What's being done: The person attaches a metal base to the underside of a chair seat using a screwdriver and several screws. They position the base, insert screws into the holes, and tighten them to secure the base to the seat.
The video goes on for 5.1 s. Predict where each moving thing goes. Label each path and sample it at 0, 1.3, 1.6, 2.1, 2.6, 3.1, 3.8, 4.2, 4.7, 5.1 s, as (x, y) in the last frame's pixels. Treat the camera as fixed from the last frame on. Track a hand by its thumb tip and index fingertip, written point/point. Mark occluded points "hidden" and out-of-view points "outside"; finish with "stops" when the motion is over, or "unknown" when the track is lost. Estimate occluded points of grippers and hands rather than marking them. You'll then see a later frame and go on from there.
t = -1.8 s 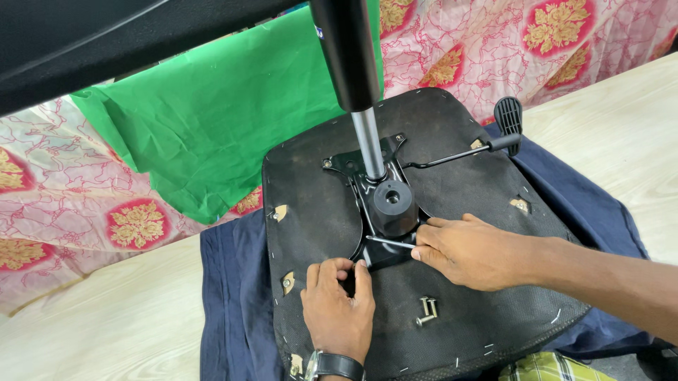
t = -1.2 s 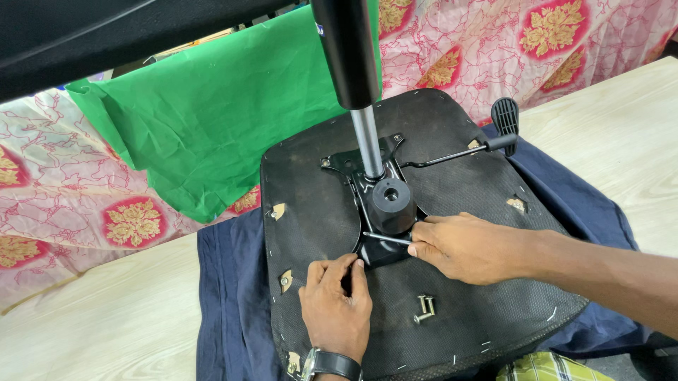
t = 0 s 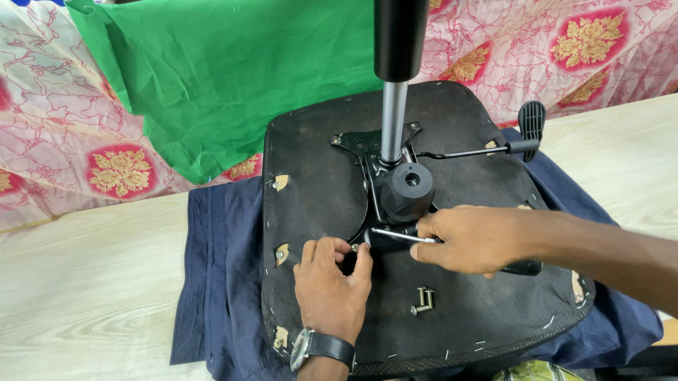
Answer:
black-handled screwdriver: (420, 239) (408, 187) (395, 165) (376, 167) (372, 175) (369, 176) (364, 184) (360, 203) (368, 201) (363, 194)
right hand: (420, 254)/(439, 254) (394, 218)/(393, 172) (380, 187)/(387, 140) (371, 186)/(373, 140) (365, 198)/(365, 147) (362, 202)/(366, 150) (352, 206)/(344, 158) (369, 221)/(340, 181) (346, 208)/(368, 162) (390, 196)/(359, 176)

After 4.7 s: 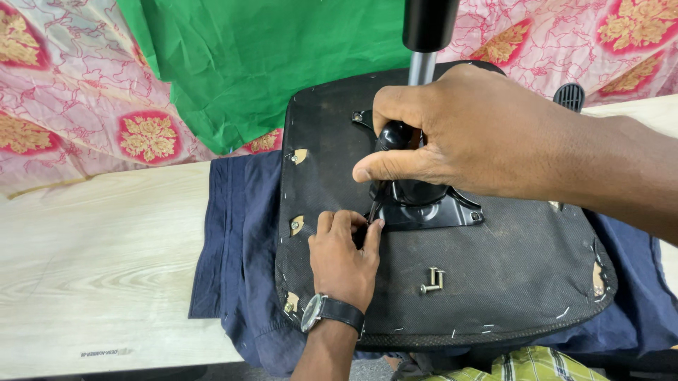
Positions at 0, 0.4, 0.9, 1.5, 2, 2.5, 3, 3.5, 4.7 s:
black-handled screwdriver: (386, 175) (380, 168) (379, 167) (388, 158) (384, 155) (392, 167) (378, 156) (381, 164) (382, 167)
left hand: (379, 224)/(363, 224) (379, 221)/(365, 222) (381, 223)/(366, 217) (379, 214)/(374, 211) (385, 225)/(360, 203) (382, 213)/(373, 212) (376, 213)/(373, 210) (391, 219)/(370, 214) (383, 224)/(369, 216)
right hand: (363, 179)/(387, 135) (409, 170)/(378, 150) (356, 163)/(385, 129) (402, 141)/(389, 120) (385, 137)/(404, 112) (381, 149)/(437, 138) (396, 138)/(375, 111) (374, 151)/(429, 133) (373, 159)/(391, 121)

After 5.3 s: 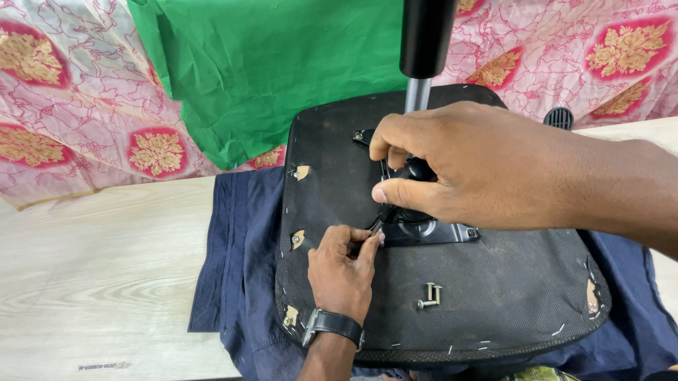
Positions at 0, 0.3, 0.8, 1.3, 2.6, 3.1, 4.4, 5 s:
black-handled screwdriver: (392, 206) (390, 193) (375, 189) (373, 197) (377, 194) (369, 187) (369, 195) (378, 188)
left hand: (379, 237)/(367, 244) (380, 234)/(366, 246) (383, 236)/(361, 229) (381, 218)/(362, 218) (391, 217)/(363, 208) (362, 219)/(366, 189) (386, 217)/(366, 189) (395, 203)/(367, 184)
right hand: (374, 201)/(379, 164) (403, 198)/(379, 164) (386, 194)/(366, 164) (352, 201)/(393, 152) (361, 198)/(429, 166) (380, 175)/(350, 150) (378, 191)/(383, 170) (376, 168)/(392, 154)

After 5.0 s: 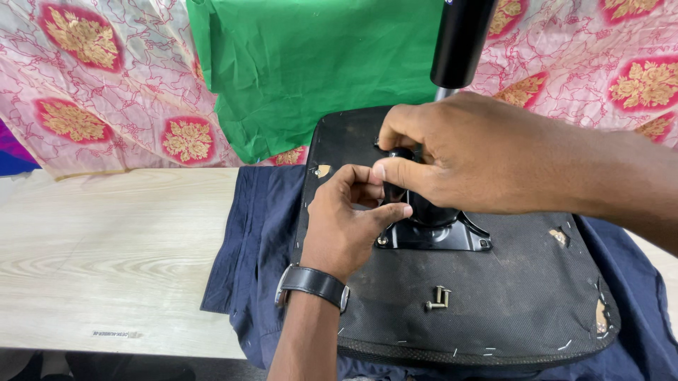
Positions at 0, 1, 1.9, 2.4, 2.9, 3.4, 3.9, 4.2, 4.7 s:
black-handled screwdriver: (393, 193) (393, 195) (392, 196) (394, 190) (382, 194) (367, 183) (380, 186) (386, 189) (388, 199)
left hand: (408, 209)/(383, 189) (407, 218)/(387, 200) (414, 214)/(391, 204) (399, 214)/(392, 191) (403, 209)/(375, 201) (389, 202)/(370, 198) (386, 207)/(381, 188) (393, 213)/(383, 191) (400, 214)/(382, 202)
right hand: (395, 172)/(410, 161) (385, 173)/(409, 169) (382, 192)/(435, 172) (414, 181)/(392, 156) (380, 187)/(407, 160) (375, 184)/(338, 146) (378, 176)/(378, 150) (380, 180)/(409, 140) (364, 186)/(384, 165)

